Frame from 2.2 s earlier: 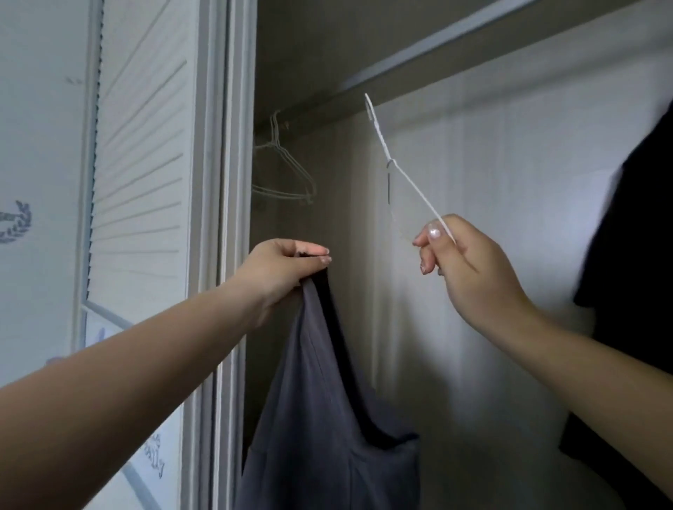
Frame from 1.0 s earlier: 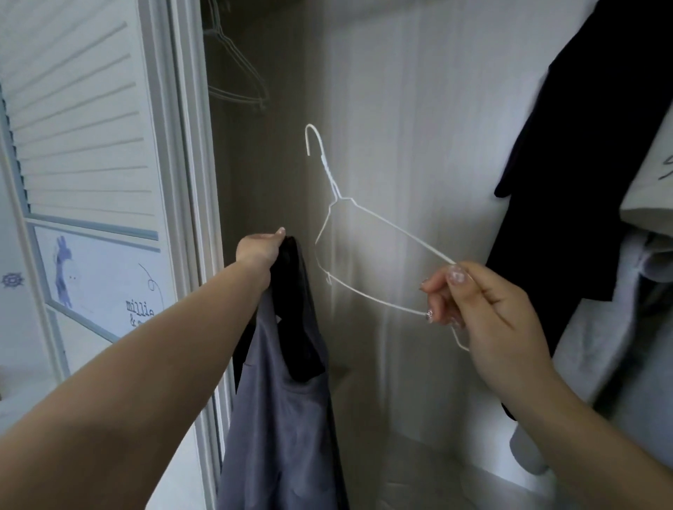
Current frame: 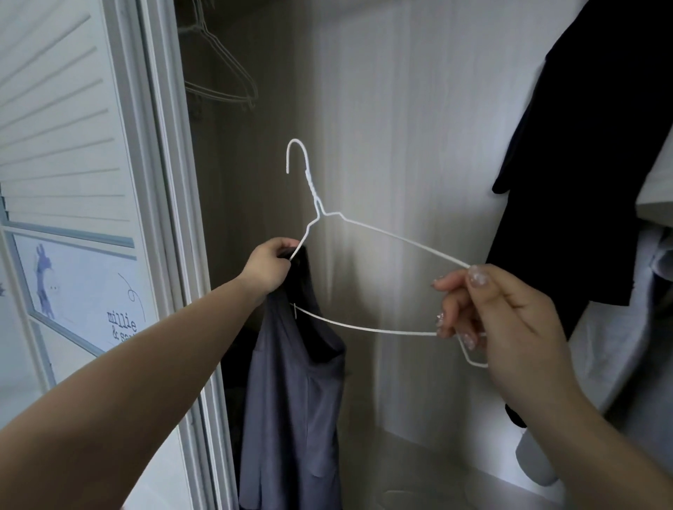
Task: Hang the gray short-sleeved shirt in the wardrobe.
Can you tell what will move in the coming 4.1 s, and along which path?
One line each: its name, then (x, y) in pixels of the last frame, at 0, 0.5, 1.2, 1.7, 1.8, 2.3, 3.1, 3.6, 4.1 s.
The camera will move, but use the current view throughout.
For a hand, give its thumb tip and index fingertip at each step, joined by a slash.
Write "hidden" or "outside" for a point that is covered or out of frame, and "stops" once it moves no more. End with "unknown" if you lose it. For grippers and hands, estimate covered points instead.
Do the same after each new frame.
gray short-sleeved shirt: (292, 405) (330, 400) (320, 409) (342, 409) (342, 412) (376, 383) (361, 354) (422, 230) (501, 110)
white wire hanger: (342, 252) (341, 264) (340, 256) (302, 265) (307, 267) (365, 249) (352, 199) (380, 57) outside
left hand: (279, 269)/(300, 248) (327, 221)/(333, 217) (313, 205)/(318, 203) (288, 230)/(289, 222) (297, 233)/(297, 226) (365, 226)/(361, 224) (310, 210)/(291, 228) (382, 118)/(374, 115) outside/(536, 9)
right hand: (470, 269)/(435, 289) (443, 298)/(422, 316) (338, 407)/(353, 382) (398, 356)/(425, 359) (401, 344)/(428, 347) (404, 273)/(436, 287) (443, 276)/(414, 257) (430, 114)/(406, 105) outside

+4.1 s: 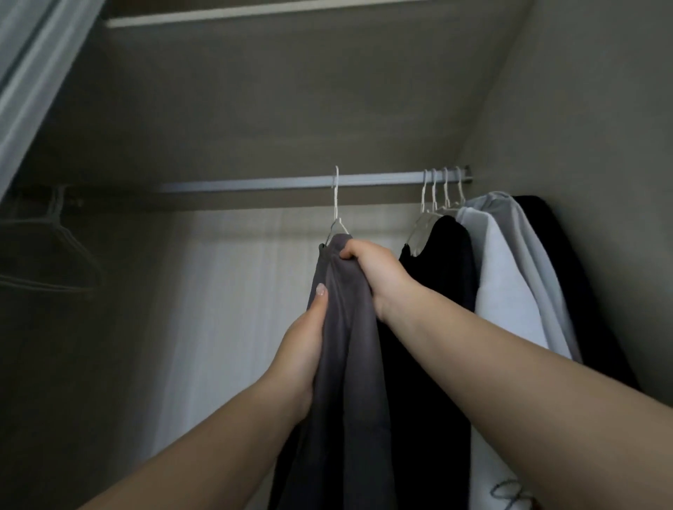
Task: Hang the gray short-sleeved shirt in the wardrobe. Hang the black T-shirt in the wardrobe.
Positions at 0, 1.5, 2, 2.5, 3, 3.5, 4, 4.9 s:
gray short-sleeved shirt: (345, 389) outside stops
white wire hanger: (336, 226) (423, 190) hidden hidden hidden hidden hidden hidden
left hand: (330, 286)/(362, 305) (346, 290)/(342, 278) outside unknown
right hand: (339, 260)/(334, 256) (378, 220)/(378, 225) outside/(73, 495) unknown

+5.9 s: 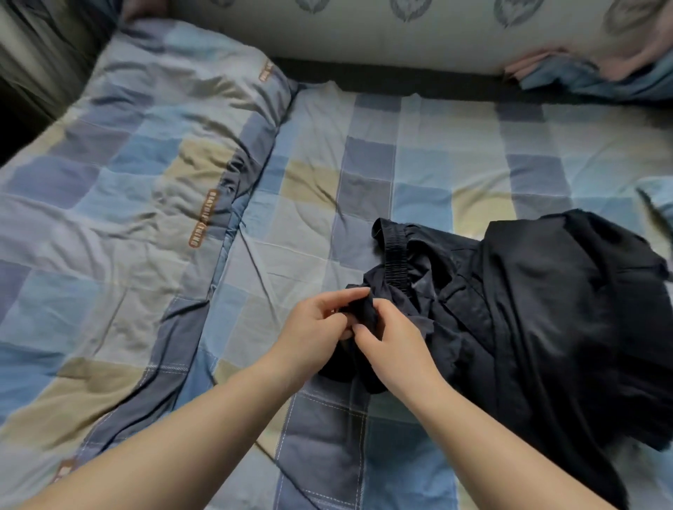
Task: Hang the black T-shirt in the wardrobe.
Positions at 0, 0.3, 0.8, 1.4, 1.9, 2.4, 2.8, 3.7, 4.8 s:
black T-shirt: (373, 342) (406, 342) hidden hidden hidden hidden hidden hidden hidden
left hand: (335, 326)/(369, 297) (387, 266)/(390, 254) unknown
right hand: (353, 324)/(349, 312) (440, 234)/(421, 230) unknown

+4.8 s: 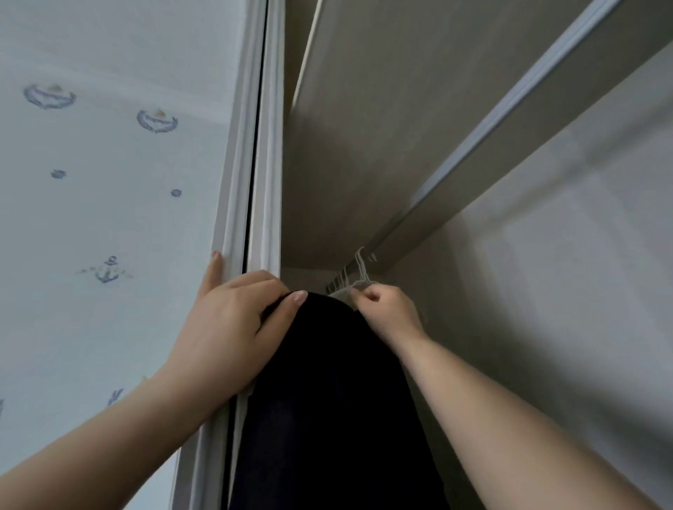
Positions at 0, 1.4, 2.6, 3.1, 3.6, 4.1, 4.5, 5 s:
black T-shirt: (331, 410) (319, 374) (320, 408) outside hidden hidden hidden hidden
white wire hanger: (366, 286) (372, 297) (381, 256) (406, 279) (427, 494) hidden hidden hidden
left hand: (301, 291)/(290, 316) (322, 295)/(311, 315) (318, 293)/(309, 315) (342, 343)/(350, 339) outside unknown
right hand: (349, 287)/(363, 313) (313, 321)/(318, 311) (340, 276)/(341, 261) (460, 307)/(442, 286) unknown

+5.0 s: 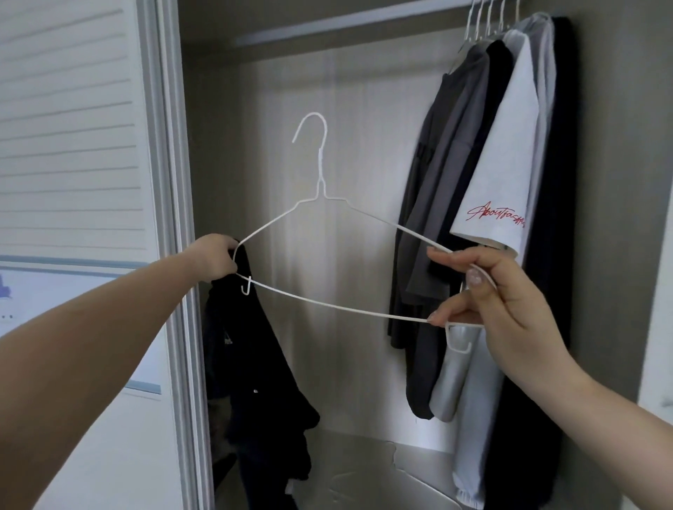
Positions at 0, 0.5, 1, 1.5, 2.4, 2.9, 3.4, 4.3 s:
black T-shirt: (258, 379) (284, 372) (314, 389) (267, 388) (288, 413) (344, 441) (383, 412) (360, 392)
white wire hanger: (331, 242) (315, 262) (315, 262) (301, 257) (271, 266) (328, 292) (352, 261) (330, 227)
left hand: (230, 265)/(238, 262) (306, 242)/(314, 232) (302, 214)/(307, 230) (280, 211)/(281, 229) (245, 217)/(248, 239) (320, 251)/(299, 276) (315, 253)/(310, 263) (273, 227)/(246, 261)
right hand: (467, 268)/(446, 262) (415, 291)/(394, 284) (403, 319)/(382, 305) (303, 385)/(303, 322) (361, 392)/(389, 388) (428, 355)/(424, 339) (417, 306)/(420, 310) (422, 291)/(403, 278)

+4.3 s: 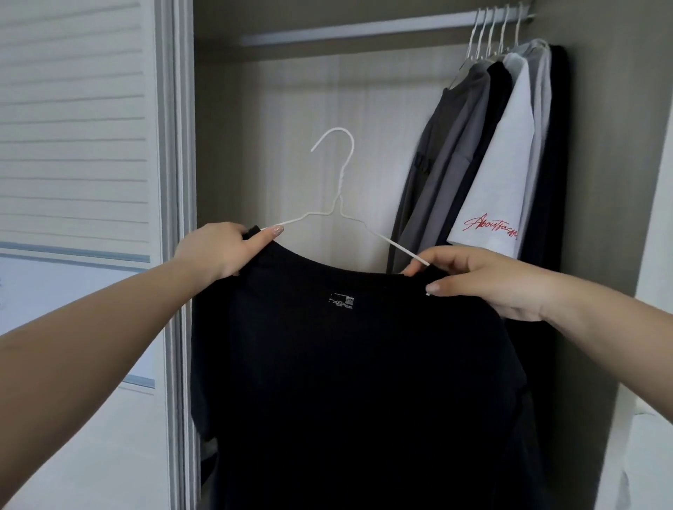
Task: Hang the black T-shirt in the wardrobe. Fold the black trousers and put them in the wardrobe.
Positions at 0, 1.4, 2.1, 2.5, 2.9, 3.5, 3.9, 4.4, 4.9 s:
black T-shirt: (357, 389) (416, 154) (444, 148) (444, 152) (440, 163) hidden hidden hidden hidden
white wire hanger: (339, 229) (430, 38) (467, 50) (465, 57) (469, 55) hidden hidden hidden hidden
left hand: (280, 226)/(249, 258) (424, 52)/(432, 65) (466, 61)/(478, 76) (459, 75)/(466, 90) (404, 99)/(405, 108) (115, 216)/(128, 222) unknown
right hand: (422, 294)/(405, 281) (419, 64)/(413, 61) (458, 64)/(457, 68) (460, 68)/(453, 70) (417, 72)/(415, 50) (178, 239)/(168, 211) outside unknown

